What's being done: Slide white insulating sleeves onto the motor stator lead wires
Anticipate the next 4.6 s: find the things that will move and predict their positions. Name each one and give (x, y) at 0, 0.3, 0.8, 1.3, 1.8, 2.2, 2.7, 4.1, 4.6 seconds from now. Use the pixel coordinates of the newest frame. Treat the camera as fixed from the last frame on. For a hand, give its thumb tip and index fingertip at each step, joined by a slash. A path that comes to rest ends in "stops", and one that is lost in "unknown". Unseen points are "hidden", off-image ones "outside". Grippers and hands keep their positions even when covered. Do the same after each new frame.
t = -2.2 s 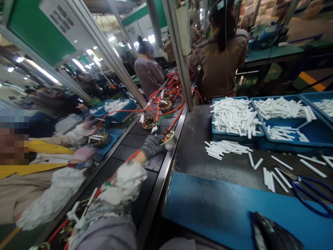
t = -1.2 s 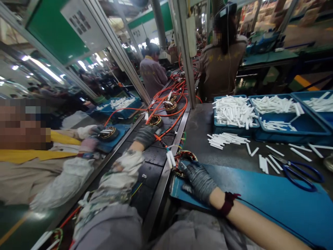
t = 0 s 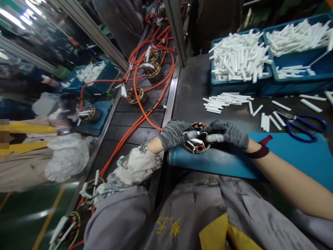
copper-wound motor stator with orange cable: (197, 138) (197, 138) (201, 138) (198, 137) (197, 138) (197, 137) (198, 138) (192, 127) (191, 126)
left hand: (197, 134)/(193, 135) (194, 136)/(193, 138) (208, 138)/(203, 135) (200, 133)/(200, 121) (194, 141)/(197, 137) (196, 136)/(189, 141) (200, 143)/(201, 136) unknown
right hand: (203, 139)/(202, 137) (197, 136)/(203, 138) (213, 133)/(206, 125) (215, 144)/(211, 139) (204, 142)/(196, 139) (199, 139)/(201, 143) (203, 141)/(201, 135) (203, 138)/(208, 138) (231, 117)/(231, 114)

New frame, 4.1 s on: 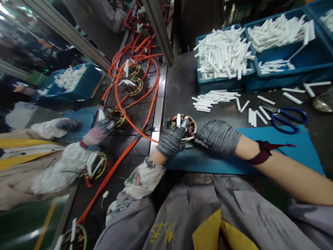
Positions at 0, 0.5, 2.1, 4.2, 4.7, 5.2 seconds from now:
copper-wound motor stator with orange cable: (183, 128) (182, 127) (177, 127) hidden hidden (126, 53)
white insulating sleeve: (238, 104) hidden (190, 138) hidden hidden hidden
right hand: (194, 138)/(199, 138) (221, 115)/(221, 111) (191, 134)/(192, 140) (215, 152)/(210, 147) stops

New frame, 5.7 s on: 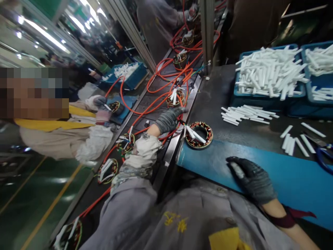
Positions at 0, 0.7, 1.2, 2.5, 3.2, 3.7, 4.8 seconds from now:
left hand: (178, 123)/(188, 115) (181, 136)/(183, 130) (203, 133)/(205, 129) (196, 136)/(204, 133) (202, 138)/(208, 133) (209, 135)/(214, 131) (196, 133)/(204, 129)
right hand: (232, 165)/(227, 160) (212, 144)/(210, 136) (204, 139)/(201, 132) (198, 134)/(198, 138) (208, 136)/(210, 135) (209, 135)/(210, 134) (203, 135)/(205, 131)

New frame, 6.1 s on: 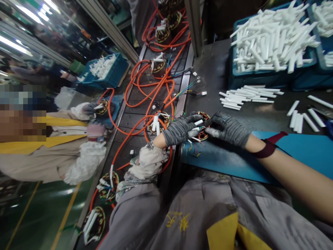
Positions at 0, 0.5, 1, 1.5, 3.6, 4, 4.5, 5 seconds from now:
copper-wound motor stator with orange cable: (199, 126) (199, 127) (199, 128) (201, 128) (196, 127) (199, 127) (199, 128) (194, 103)
left hand: (198, 131)/(206, 123) (198, 135)/(208, 125) (200, 127)/(201, 116) (204, 121)/(206, 114) (205, 148)/(203, 128) (206, 160)/(203, 129) (197, 142)/(202, 130) (201, 114)/(195, 97)

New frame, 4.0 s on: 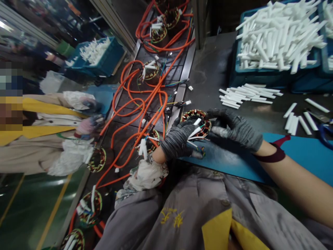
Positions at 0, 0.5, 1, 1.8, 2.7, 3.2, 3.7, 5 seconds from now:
copper-wound motor stator with orange cable: (197, 124) (197, 126) (193, 100) stops
copper-wound motor stator with orange cable: (149, 144) (149, 144) (149, 144) (146, 147) (149, 124) (162, 152) (208, 154) (217, 150)
left hand: (201, 157)/(200, 126) (194, 140)/(199, 128) (199, 111)/(195, 93) (155, 160)/(141, 148) (157, 131)/(147, 119) (152, 181)/(136, 133) (219, 165)/(207, 131) (232, 139)/(223, 132)
right hand: (211, 129)/(206, 113) (218, 132)/(213, 118) (226, 138)/(221, 129) (189, 156)/(183, 151) (171, 137)/(170, 132) (166, 130)/(166, 125) unknown

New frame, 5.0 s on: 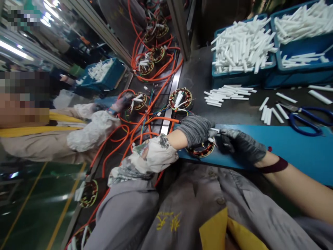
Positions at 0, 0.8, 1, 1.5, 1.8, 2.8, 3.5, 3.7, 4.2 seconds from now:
copper-wound motor stator with orange cable: (201, 142) (201, 143) (201, 144) (202, 144) (203, 143) (202, 144) (204, 142) (198, 134) (200, 135)
left hand: (213, 132)/(207, 127) (200, 132)/(197, 134) (199, 134)/(198, 135) (203, 138)/(195, 137) unknown

